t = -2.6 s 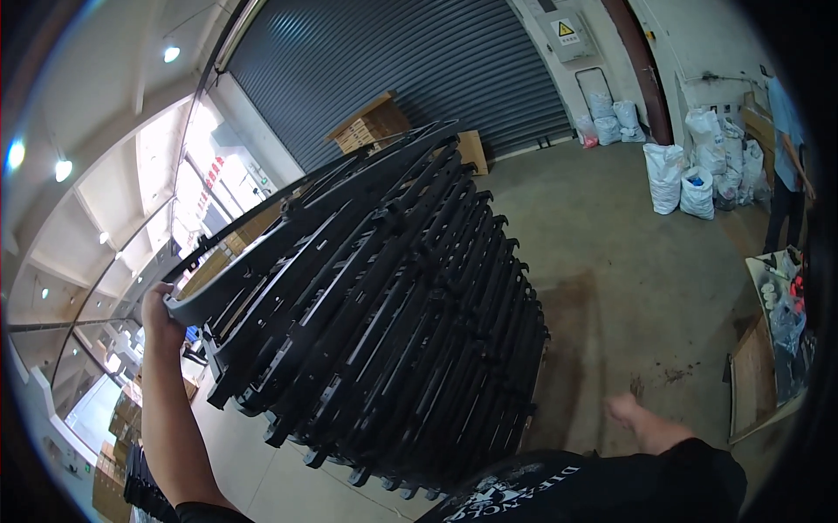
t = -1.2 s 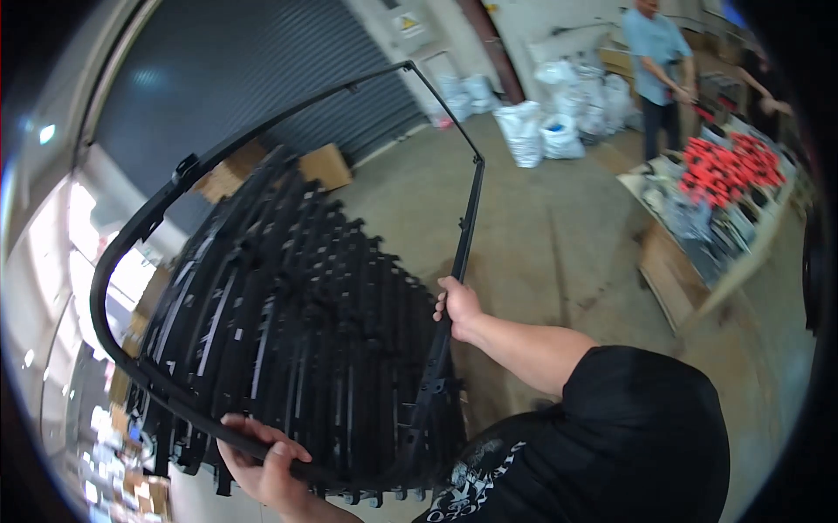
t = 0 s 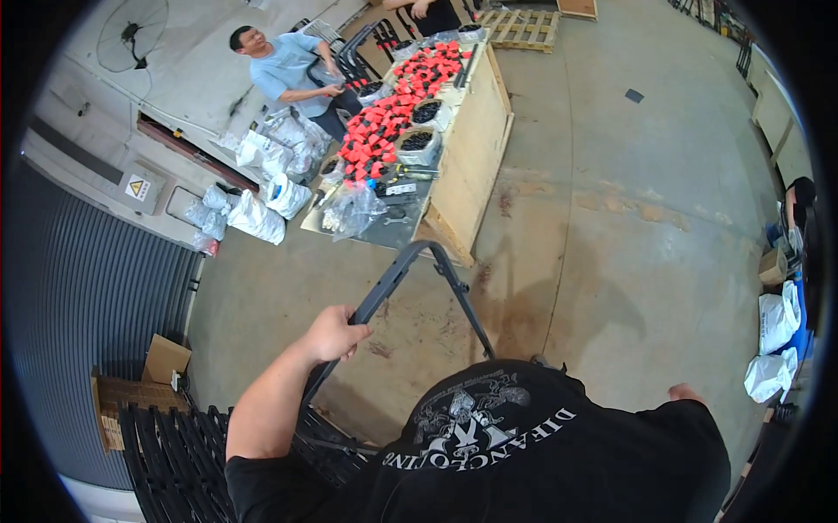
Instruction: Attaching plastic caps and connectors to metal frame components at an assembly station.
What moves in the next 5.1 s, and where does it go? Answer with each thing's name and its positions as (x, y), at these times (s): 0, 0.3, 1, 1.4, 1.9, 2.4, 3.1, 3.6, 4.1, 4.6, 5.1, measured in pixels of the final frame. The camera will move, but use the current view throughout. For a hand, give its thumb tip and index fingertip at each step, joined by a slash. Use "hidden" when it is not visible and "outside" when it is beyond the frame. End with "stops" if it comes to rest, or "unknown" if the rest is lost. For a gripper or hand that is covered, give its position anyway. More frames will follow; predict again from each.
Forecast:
black metal frame with rounded corners: (386, 290) (416, 222) (437, 139) (423, 121) (403, 124) (408, 159) stops
left hand: (365, 333)/(358, 337) (413, 244)/(403, 247) (431, 118)/(427, 122) (420, 103)/(417, 107) (398, 102)/(380, 95) (468, 347)/(469, 357) (489, 432)/(497, 433) (467, 491)/(477, 484) (534, 519)/(538, 517) outside outside
right hand: (670, 388)/(672, 389) (605, 341)/(605, 343) (617, 327)/(620, 332) (614, 245)/(616, 251) (556, 146)/(558, 150) (517, 206)/(514, 211) (363, 359)/(366, 356) (243, 515)/(245, 516) unknown

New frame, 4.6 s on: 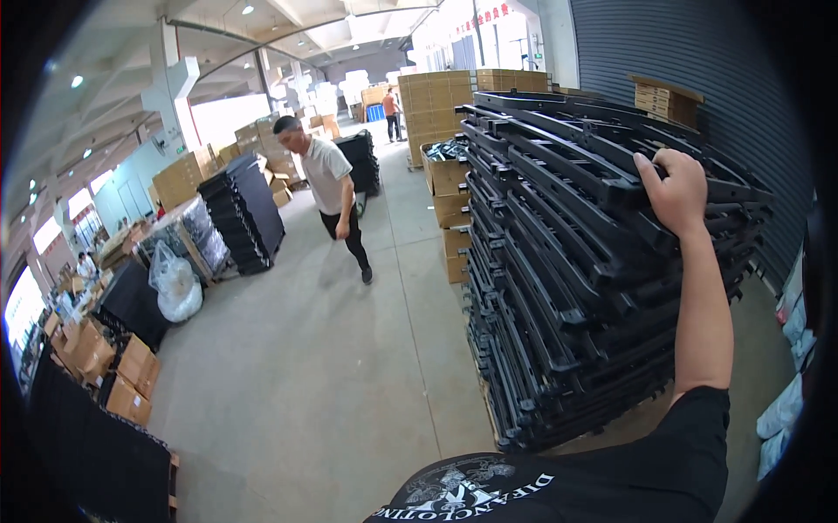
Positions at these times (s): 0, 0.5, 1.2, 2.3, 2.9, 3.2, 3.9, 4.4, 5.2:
black metal frame with rounded corners: (609, 137) (603, 144) (606, 140) (696, 76) (729, 168) (735, 180) (781, 202) hidden (798, 244)
left hand: (392, 494)/(389, 490) (404, 326)/(406, 329) (504, 90)/(512, 91) (666, 42)/(668, 51) (759, 174)/(756, 172) (762, 186)/(752, 196) (758, 175)/(758, 178) unknown
right hand: (640, 157)/(659, 174) (641, 166)/(663, 172) (646, 180)/(664, 184) (707, 394)/(721, 381) (687, 501)/(682, 504) (722, 436)/(719, 439) (778, 224)/(780, 219) unknown

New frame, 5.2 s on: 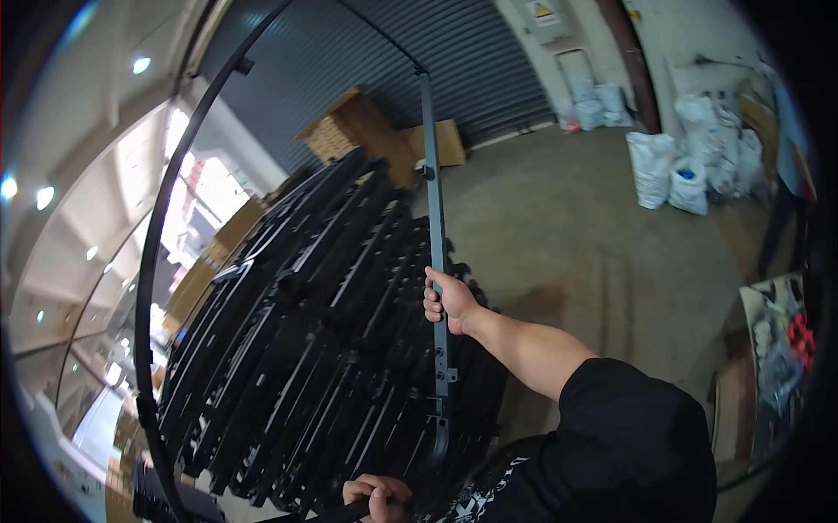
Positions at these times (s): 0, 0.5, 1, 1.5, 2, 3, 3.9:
black metal frame with rounded corners: (295, 261) (455, 371) (633, 441) (715, 425) (719, 409) (791, 361) (749, 378)
left hand: (376, 486)/(371, 490) (424, 491)/(415, 474) (689, 455)/(675, 462) (689, 458)/(689, 449) (716, 381)/(724, 374) (795, 335)/(798, 328) (701, 497)/(696, 494)
right hand: (430, 268)/(433, 283) (587, 412)/(579, 426) (627, 514)/(610, 517) unknown

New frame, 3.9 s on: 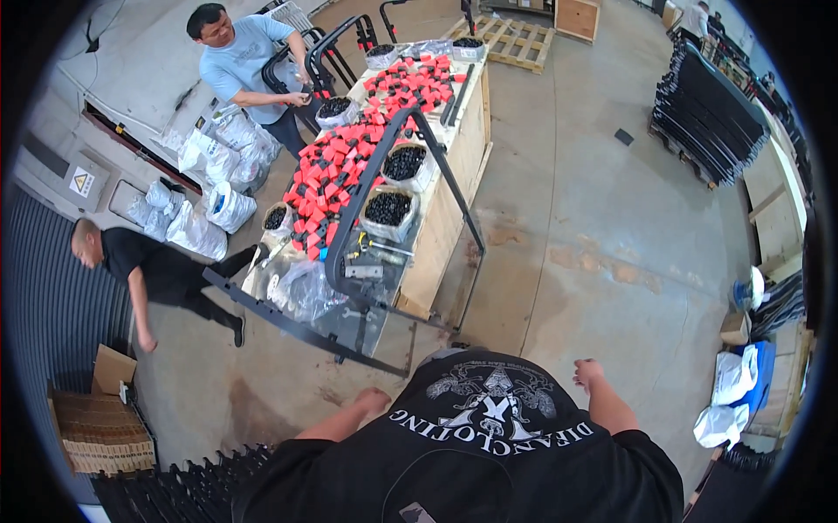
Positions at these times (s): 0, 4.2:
left hand: (388, 397)/(386, 397) (437, 287)/(433, 294)
right hand: (575, 363)/(577, 365) (426, 184)/(419, 189)

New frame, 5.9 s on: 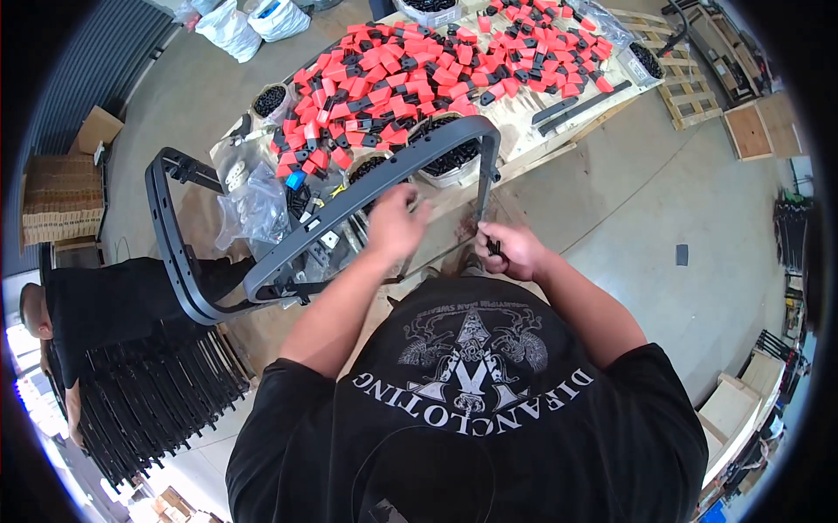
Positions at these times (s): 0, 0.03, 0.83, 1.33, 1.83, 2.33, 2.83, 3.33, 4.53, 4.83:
black metal frame with rounded corners: (371, 187) (371, 187) (371, 187) (371, 187) (371, 187) (371, 187) (443, 147) (364, 189) stops
handful of small black bolts: (494, 247) (495, 250) (516, 272) (472, 244) (484, 259) (523, 262) (546, 207) (589, 221) (580, 193) (551, 221)
red and black plastic connector: hidden hidden hidden hidden hidden hidden hidden hidden (508, 212) (387, 268)
red and black plastic connector: hidden hidden hidden hidden hidden hidden hidden hidden (516, 180) (375, 253)
left hand: (438, 209)/(424, 190) (419, 204)/(405, 186) (400, 186)/(395, 179) (451, 233)/(450, 223) (406, 210)/(401, 204) (437, 249)/(431, 232) (517, 146)/(513, 124) (458, 60)/(444, 45) (519, 192)/(526, 175) (375, 245)/(382, 248)
right hand: (485, 221)/(485, 238) (485, 227)/(486, 243) (511, 254)/(511, 263) (475, 214)/(457, 233) (479, 247)/(474, 249) (518, 248)/(507, 248) (541, 196)/(532, 197) (585, 210)/(581, 210) (575, 185)/(571, 185) (546, 210)/(541, 213)

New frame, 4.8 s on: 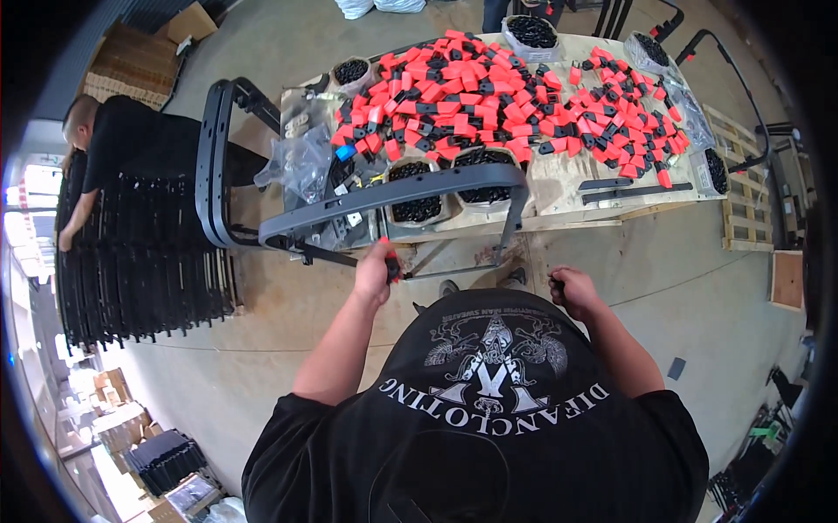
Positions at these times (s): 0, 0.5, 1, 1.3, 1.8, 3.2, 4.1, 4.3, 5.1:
handful of small black bolts: (557, 286) (531, 297) (534, 262) (536, 248) (536, 239) (539, 240) (537, 235) (535, 236) (539, 248)
red and black plastic connector: (390, 265) (393, 230) (472, 270) (505, 261) (519, 264) (514, 258) (517, 248) (514, 237) (515, 232)
red and black plastic connector: (385, 248) (409, 203) stops
left hand: (388, 241)/(393, 246) (397, 205)/(393, 209) (479, 256)/(481, 258) (513, 251)/(514, 246) (527, 260)/(529, 249) (525, 253)/(523, 247) (524, 243)/(529, 235) (520, 242)/(526, 240) (509, 251)/(503, 240)
right hand: (556, 275)/(551, 275) (528, 284)/(523, 283) (530, 245)/(528, 246) (536, 234)/(529, 233) (533, 222)/(524, 221) (538, 225)/(531, 223) (531, 221)/(524, 222) (528, 220)/(523, 223) (547, 212)/(523, 236)

